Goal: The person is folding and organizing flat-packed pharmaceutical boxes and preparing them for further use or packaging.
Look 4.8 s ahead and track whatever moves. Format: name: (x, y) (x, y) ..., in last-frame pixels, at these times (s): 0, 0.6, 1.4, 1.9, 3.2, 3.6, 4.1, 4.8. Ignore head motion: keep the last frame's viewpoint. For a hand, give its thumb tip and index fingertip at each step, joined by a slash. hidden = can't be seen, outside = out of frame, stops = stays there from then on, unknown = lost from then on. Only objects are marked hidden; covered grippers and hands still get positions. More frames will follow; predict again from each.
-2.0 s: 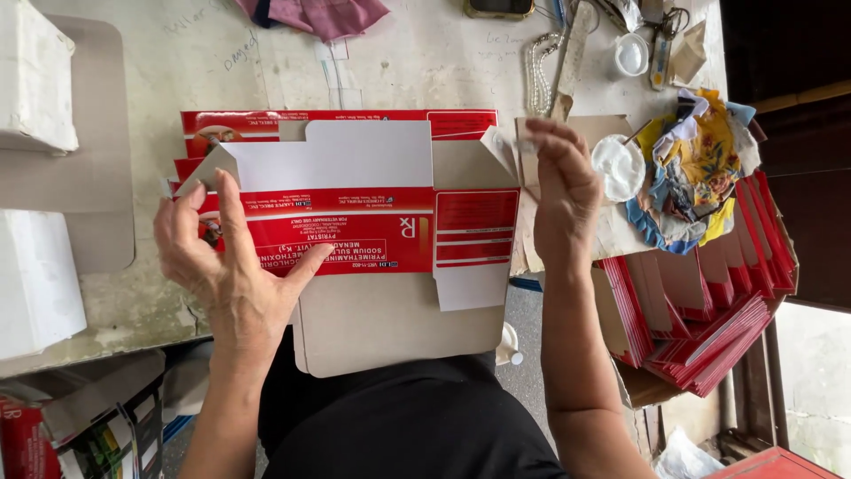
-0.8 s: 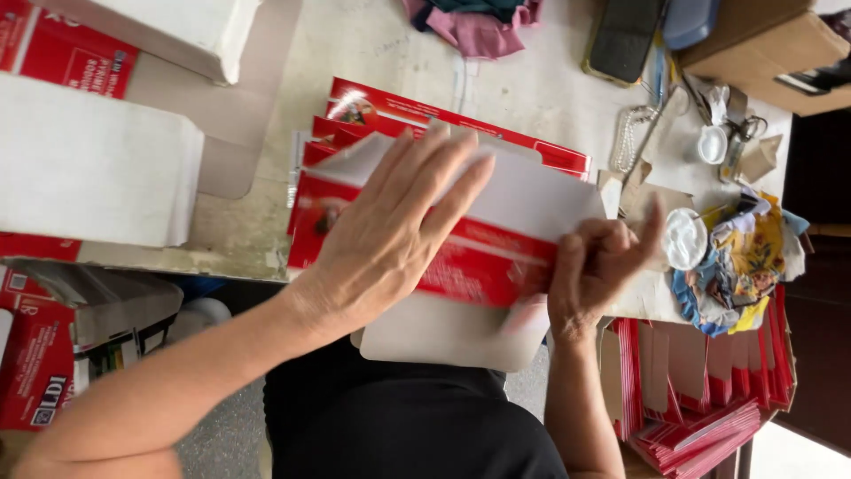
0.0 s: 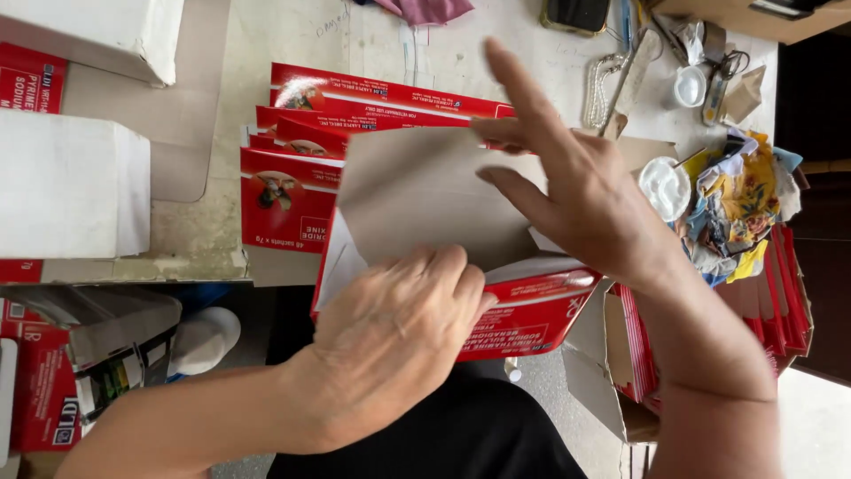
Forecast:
red and white medicine carton: (459, 266) (467, 279) (386, 236) (382, 254) (391, 224) (388, 221) (390, 220) (387, 227)
stack of folded red cartons: (346, 120) (346, 120) (346, 120) (346, 120) (346, 120) (346, 120) (399, 122) (406, 151)
left hand: (471, 308)/(449, 303) (501, 273)/(480, 266) (346, 203)/(313, 185) (293, 234)/(244, 199) (413, 218)/(385, 145) (380, 195)/(358, 134) (409, 207)/(374, 135) (384, 242)/(371, 140)
right hand: (481, 192)/(501, 55) (484, 213)/(472, 57) (477, 161)/(529, 112) (467, 248)/(578, 156) (468, 197)/(515, 148) (479, 187)/(527, 116) (470, 188)/(521, 97) (485, 220)/(569, 138)

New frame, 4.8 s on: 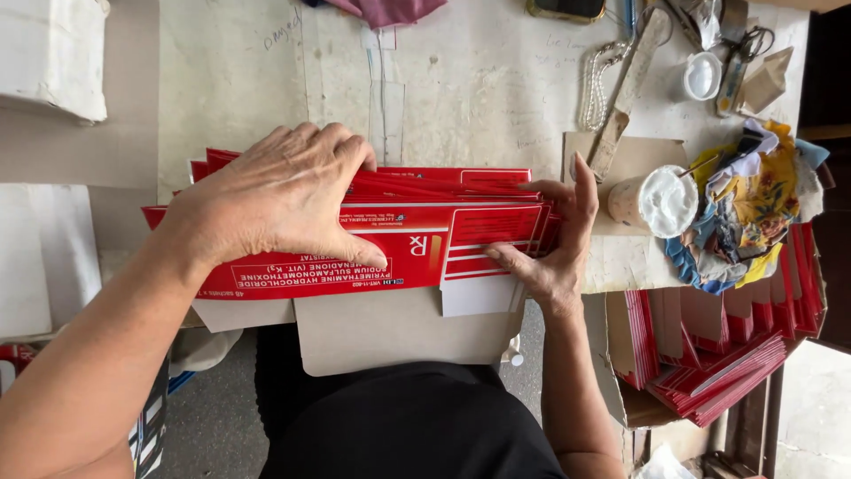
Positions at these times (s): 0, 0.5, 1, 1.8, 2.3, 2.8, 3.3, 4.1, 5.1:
red and white medicine carton: (372, 263) (368, 286) hidden hidden hidden hidden hidden hidden hidden
stack of folded red cartons: (386, 193) (366, 238) (337, 225) (344, 194) (260, 193) (345, 161) (584, 62) (478, 184) (438, 190)
pink, teal and yellow cloth bundle: (341, 51) (341, 51) (341, 51) (341, 51) (341, 51) (284, 30) (262, 23) (276, 108) (159, 30)
left hand: (369, 283)/(354, 162) (355, 293)/(336, 196) (389, 287)/(369, 82) (224, 228)/(123, 95) (202, 253)/outside (125, 287)/outside (379, 53)/(380, 18) (268, 263)/(240, 200) (255, 46)/(178, 19)
right hand: (481, 253)/(579, 161) (497, 281)/(622, 182) (549, 297)/(670, 184) (537, 206)/outside (527, 190)/outside (635, 192)/(729, 122) (756, 240)/(813, 211) (593, 264)/(801, 169) (580, 275)/(822, 206)

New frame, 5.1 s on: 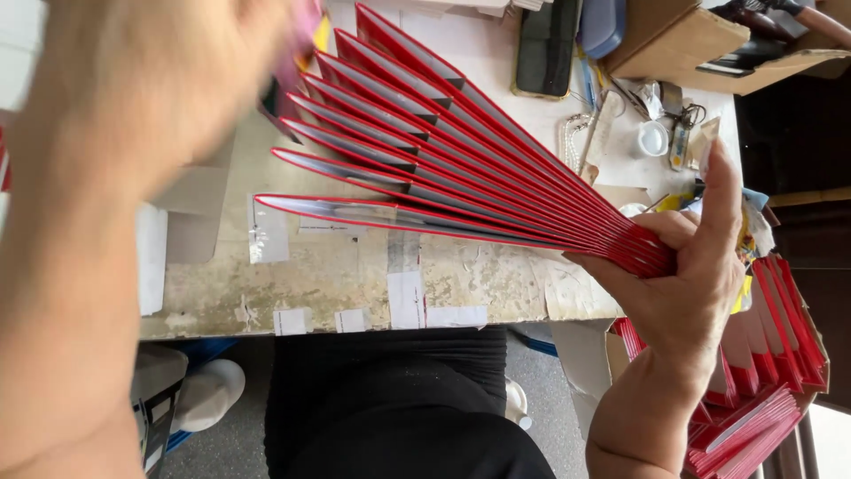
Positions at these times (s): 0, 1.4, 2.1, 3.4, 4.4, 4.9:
stack of folded red cartons: (459, 166) (322, 253) (320, 253) (330, 268) (333, 275) (333, 256)
pink, teal and yellow cloth bundle: (295, 53) (619, 190) (558, 184) (492, 204) (513, 234) (591, 215)
left hand: (370, 48)/(321, 40) (364, 304)/(417, 206) (349, 278)/(381, 238) (375, 295)/(420, 218) (363, 279)/(400, 249) (351, 290)/(430, 216)
right hand: (569, 251)/(724, 165) (583, 181)/(652, 72) (578, 231)/(578, 139) (512, 217)/(495, 131) (526, 246)/(499, 148) (610, 252)/(644, 128)

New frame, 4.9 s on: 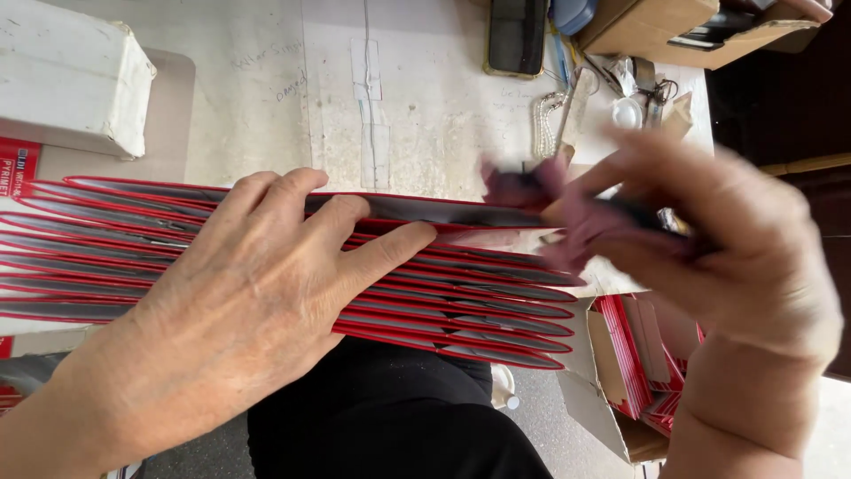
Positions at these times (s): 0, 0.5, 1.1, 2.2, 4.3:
stack of folded red cartons: (306, 266) (310, 267) (293, 238) (308, 236) (356, 219)
pink, teal and yellow cloth bundle: (572, 213) (515, 216) (531, 237) (627, 248) (397, 125)
left hand: (328, 300)/(407, 219) (335, 287)/(426, 225) (351, 309)/(414, 197) (342, 251)/(421, 158) (378, 220)/(346, 155)
right hand: (592, 250)/(622, 123) (518, 253)/(483, 157) (561, 295)/(571, 190) (628, 230)/(629, 194) unknown

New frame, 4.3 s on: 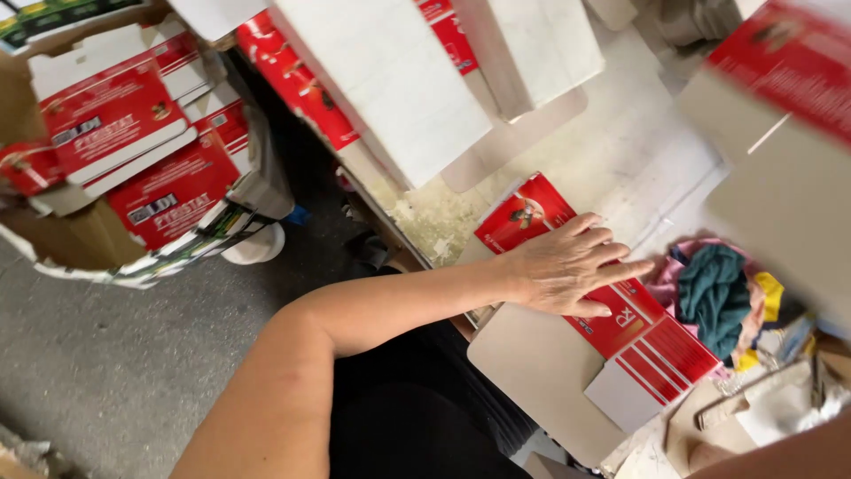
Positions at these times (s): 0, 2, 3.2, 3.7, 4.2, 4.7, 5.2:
stack of folded red cartons: (592, 299) (575, 270) stops
red and white medicine carton: hidden hidden hidden (682, 321) (783, 313) (706, 407) (667, 366)
red and white medicine carton: (29, 170) (29, 170) (63, 186) outside (585, 422) (842, 445) (837, 431)
pile of flat Pyristat carton blanks: (109, 113) (176, 185) (176, 195) (176, 195) hidden hidden hidden
left hand: (605, 318)/(646, 263) (208, 240)/(215, 238) (66, 205)/(61, 198) outside (350, 379)/(334, 367) (652, 300)/(661, 268) (678, 338)/(712, 284)

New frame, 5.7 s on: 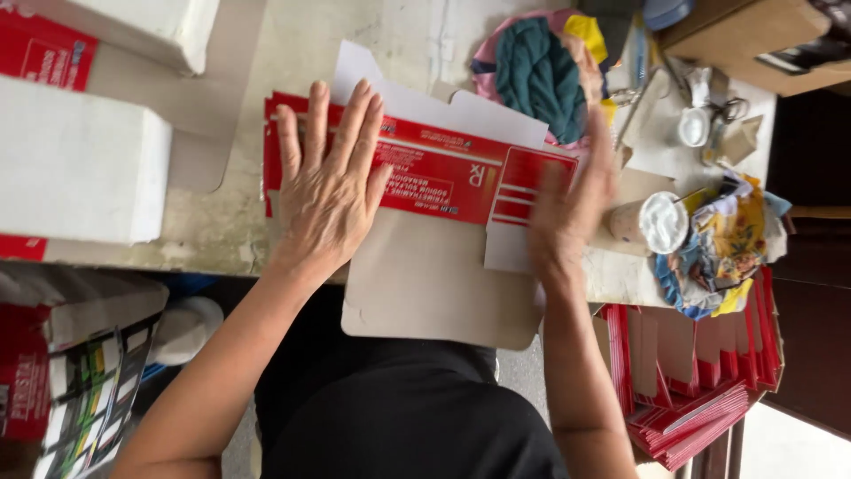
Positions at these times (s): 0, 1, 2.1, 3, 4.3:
red and white medicine carton: (428, 180) (683, 144) (470, 256) (423, 219) (468, 213)
left hand: (395, 173)/(370, 104) (404, 192)/(401, 129) (369, 207)/(371, 108) (339, 134)/(311, 63) (402, 223)/(360, 145)
right hand: (553, 171)/(604, 128) (845, 182)/outside (628, 172)/(715, 122) (504, 217)/(597, 166) (608, 203)/(603, 174)

